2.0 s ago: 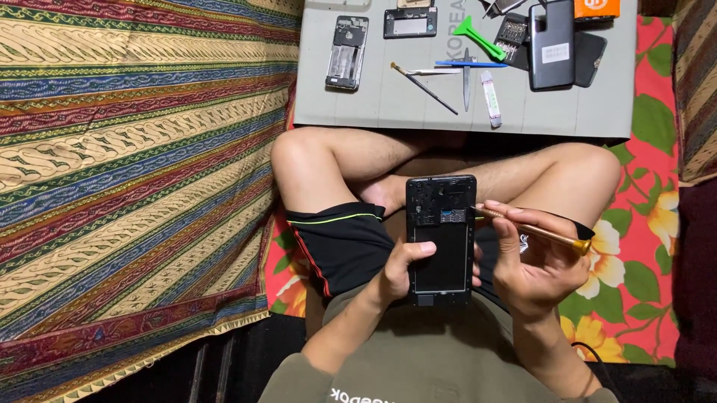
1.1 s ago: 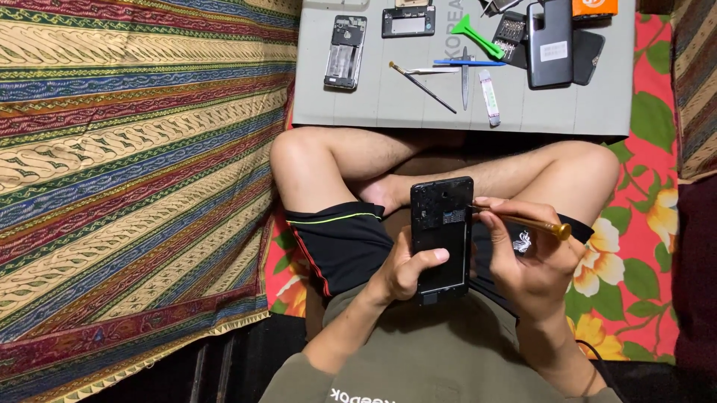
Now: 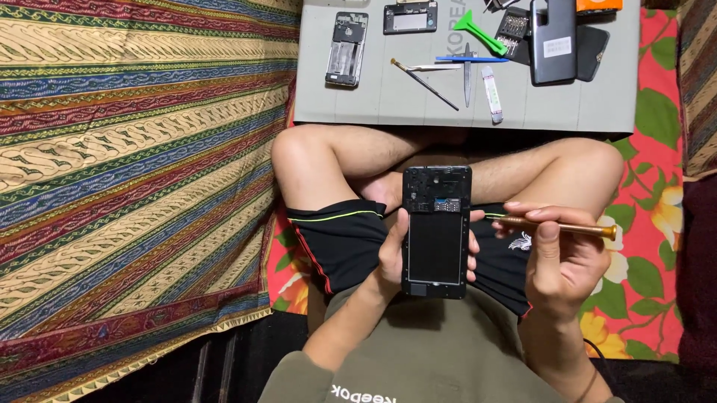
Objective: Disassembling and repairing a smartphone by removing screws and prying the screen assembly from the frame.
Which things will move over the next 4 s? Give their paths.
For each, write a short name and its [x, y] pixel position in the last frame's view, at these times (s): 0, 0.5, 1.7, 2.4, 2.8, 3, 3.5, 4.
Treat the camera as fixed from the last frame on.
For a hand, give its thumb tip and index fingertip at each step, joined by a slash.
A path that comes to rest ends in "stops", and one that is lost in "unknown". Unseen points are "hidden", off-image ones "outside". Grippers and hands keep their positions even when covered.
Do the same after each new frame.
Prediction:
black smartphone with back cover removed: [436, 232] [431, 224] [444, 232] [453, 236] [448, 244] [439, 256] [426, 253] [424, 238]
gold precision screwdriver: [551, 225] [518, 232] [467, 237] [487, 246] [481, 225] [463, 224] [445, 228] [437, 214]
left hand: [402, 209]/[476, 213] [374, 199]/[469, 201] [398, 212]/[453, 216] [430, 223]/[469, 211] [419, 220]/[464, 213] [418, 232]/[454, 224] [405, 231]/[418, 243] [406, 214]/[415, 230]
right hand: [547, 222]/[538, 214] [514, 238]/[518, 224] [454, 242]/[462, 238] [461, 239]/[470, 233] [454, 225]/[461, 197] [442, 229]/[442, 203] [428, 231]/[419, 218] [429, 214]/[420, 196]

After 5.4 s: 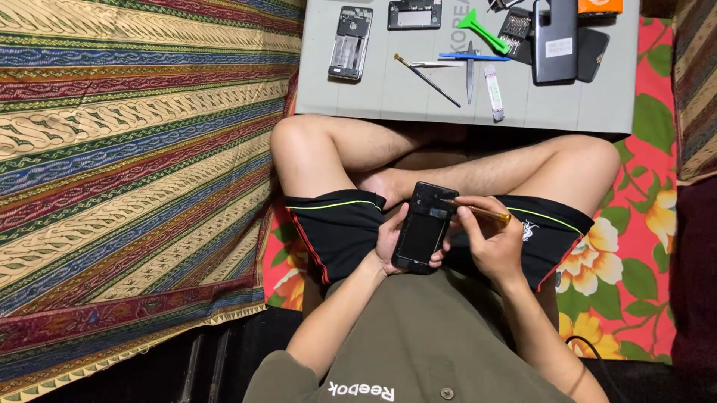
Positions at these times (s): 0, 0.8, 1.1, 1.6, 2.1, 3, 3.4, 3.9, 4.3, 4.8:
black smartphone with back cover removed: [425, 227] [424, 228] [424, 228] [424, 228] [428, 244] [433, 244] [430, 238] stops
gold precision screwdriver: [476, 210] [460, 220] [459, 220] [471, 215] [490, 214] [471, 186] [470, 176] [469, 175] [471, 176] [468, 170]
left hand: [403, 199]/[446, 223] [401, 200]/[444, 226] [400, 202]/[444, 227] [403, 206]/[445, 225] [404, 233]/[451, 234] [410, 222]/[458, 242] [414, 211]/[457, 245] [415, 210]/[457, 244] [414, 209]/[456, 244] [412, 206]/[458, 237]
right hand: [456, 213]/[452, 204] [451, 215]/[447, 206] [450, 214]/[446, 205] [461, 215]/[466, 206] [487, 210]/[482, 208] [466, 179]/[463, 188] [466, 165]/[463, 172] [469, 166]/[466, 171] [472, 168]/[468, 171] [464, 164]/[462, 165]

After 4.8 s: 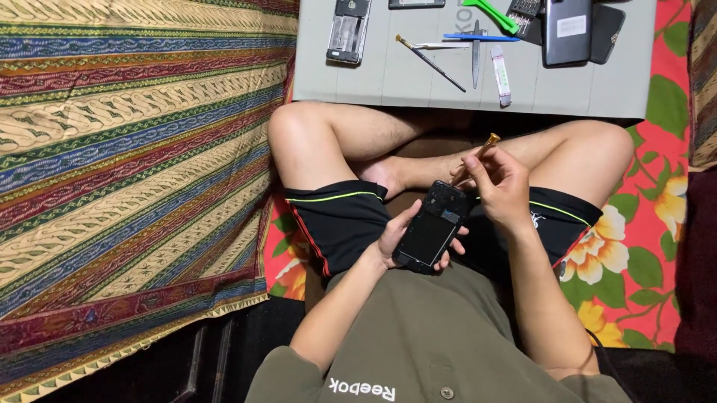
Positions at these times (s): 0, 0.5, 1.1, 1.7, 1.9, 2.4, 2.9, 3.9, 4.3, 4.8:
black smartphone with back cover removed: [432, 227] [426, 175] [392, 83] [389, 83] [388, 81] [391, 83] [382, 90] [376, 85] stops
gold precision screwdriver: [473, 161] [495, 117] [447, 89] [446, 72] stops
flat metal pry tool with label: [501, 77] [501, 77] [501, 77] [508, 50] [510, 57] [511, 73] [430, 111] [417, 92] [418, 87] [424, 96]
left hand: [415, 199]/[462, 230] [404, 151]/[454, 163] [365, 66]/[411, 66] [361, 68]/[404, 65] [361, 67]/[404, 64] [363, 70]/[407, 65] [350, 77]/[398, 70] [353, 74]/[383, 74] [356, 75]/[381, 76] [361, 77]/[379, 76]
right hand: [470, 156]/[468, 156] [496, 105]/[490, 112] [446, 87]/[452, 79] [494, 77]/[500, 71] [501, 91]/[518, 73] [509, 105]/[518, 93] [433, 136]/[430, 124] [424, 121]/[417, 112] [422, 118]/[417, 106] [431, 123]/[427, 115]

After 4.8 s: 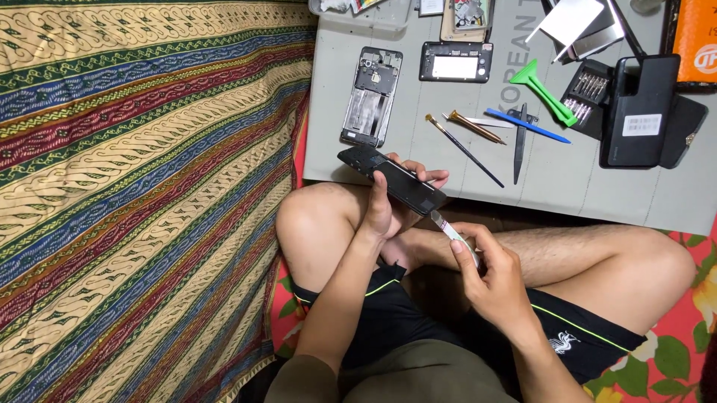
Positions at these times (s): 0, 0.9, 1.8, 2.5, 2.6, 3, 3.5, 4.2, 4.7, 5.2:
black smartphone with back cover removed: [394, 179] [394, 179] [397, 181] [418, 184] [421, 183] [420, 178] [425, 180] [425, 179] [432, 183] [432, 182]
flat metal pry tool with label: [453, 234] [441, 229] [486, 219] [457, 225] [457, 225] [473, 217] [464, 216] stops
left hand: [377, 179]/[398, 165] [376, 175]/[399, 162] [360, 162]/[413, 156] [408, 175]/[413, 151] [418, 176]/[414, 149] [422, 175]/[401, 151] [430, 181]/[405, 155] [431, 180]/[405, 154] [438, 185]/[412, 157] [435, 183]/[420, 161]
right hand: [456, 246]/[452, 230] [441, 243]/[436, 230] [475, 233]/[489, 207] [458, 234]/[453, 216] [459, 234]/[457, 217] [475, 223]/[475, 204] [465, 222]/[463, 203] stops

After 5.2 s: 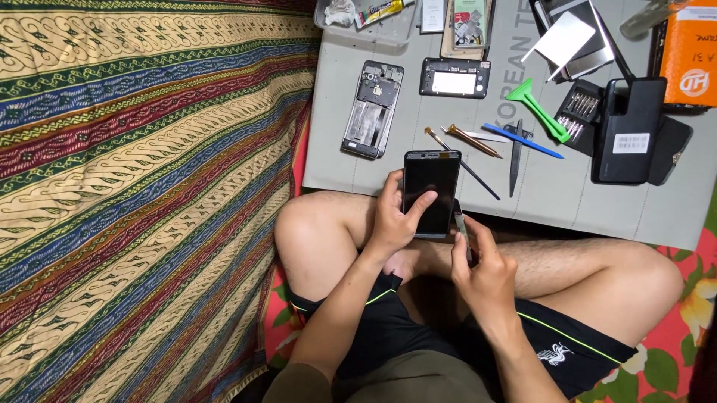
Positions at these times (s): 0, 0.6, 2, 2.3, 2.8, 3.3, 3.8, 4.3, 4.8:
black smartphone with back cover removed: [430, 194] [428, 195] [420, 186] [410, 178] [401, 175] [391, 182] [403, 181] stops
flat metal pry tool with label: [462, 229] [465, 228] [505, 220] [567, 183] [572, 167] stops
left hand: [433, 195]/[419, 173] [431, 193]/[425, 177] [425, 182]/[416, 171] [411, 175]/[403, 153] [393, 163]/[401, 148] [370, 159]/[416, 147] [382, 155]/[417, 140] [383, 154]/[418, 144] [390, 154]/[421, 144]
right hand: [461, 235]/[460, 219] [464, 235]/[461, 217] [501, 227]/[500, 212] [567, 194]/[572, 172] [566, 174]/[572, 162] [581, 158]/[634, 140] [586, 150]/[617, 126] [449, 157]/[448, 154] [420, 176]/[416, 171]

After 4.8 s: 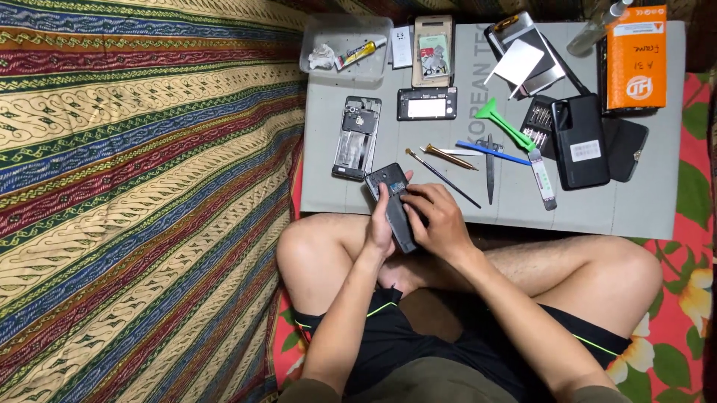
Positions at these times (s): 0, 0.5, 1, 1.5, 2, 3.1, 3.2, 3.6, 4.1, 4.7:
black smartphone with back cover removed: [395, 207] [397, 205] [396, 205] [395, 204] [391, 194] [400, 158] [402, 155] [402, 150] [403, 157] [403, 157]
phone screen assembly with silver-backed black frame: [427, 104] [425, 105] [425, 109] [455, 87] [479, 125] [493, 230] [493, 230] [482, 223] [470, 218] [455, 226]
left hand: [379, 184]/[407, 173] [371, 181]/[403, 169] [370, 180]/[400, 169] [370, 182]/[403, 171] [391, 179]/[397, 174] [407, 150]/[380, 116] [410, 144]/[390, 116] [415, 142]/[397, 122] [428, 188]/[439, 195] [452, 235]/[444, 206]
right hand: [406, 203]/[402, 199] [432, 128]/[432, 113] [434, 125]/[440, 120] [485, 85]/[489, 79] [491, 147]/[501, 117] [515, 246]/[512, 221] [515, 244]/[512, 220] [504, 241]/[502, 212] [494, 238]/[495, 219] [500, 221]/[504, 215]

